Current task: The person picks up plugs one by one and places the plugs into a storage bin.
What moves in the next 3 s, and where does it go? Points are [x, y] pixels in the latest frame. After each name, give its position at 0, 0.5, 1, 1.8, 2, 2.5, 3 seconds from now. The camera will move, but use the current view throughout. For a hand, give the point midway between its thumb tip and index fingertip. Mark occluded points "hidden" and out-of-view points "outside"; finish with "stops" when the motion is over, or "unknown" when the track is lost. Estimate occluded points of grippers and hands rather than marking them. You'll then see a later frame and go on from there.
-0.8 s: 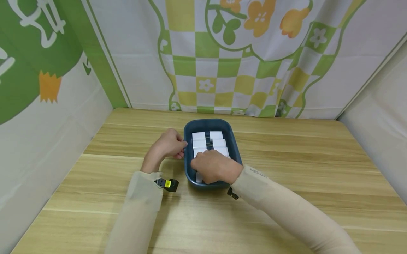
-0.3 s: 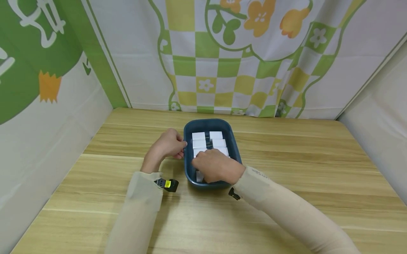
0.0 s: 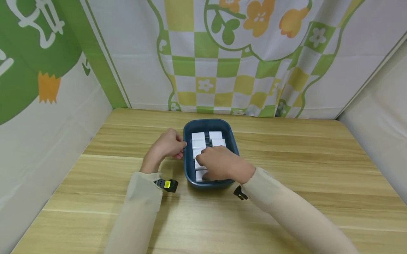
dark blue storage bin: [212, 152] [212, 152] [212, 152] [214, 152] [219, 150] [229, 145] [231, 144]
white plug: [203, 176] [203, 176] [203, 176] [205, 174] [209, 171] [219, 166] [222, 165]
left hand: [180, 146] [180, 147] [179, 150] [183, 153] [188, 150] [200, 148] [199, 148]
right hand: [198, 170] [214, 152] [230, 140] [230, 149] [235, 148] [244, 142] [246, 141]

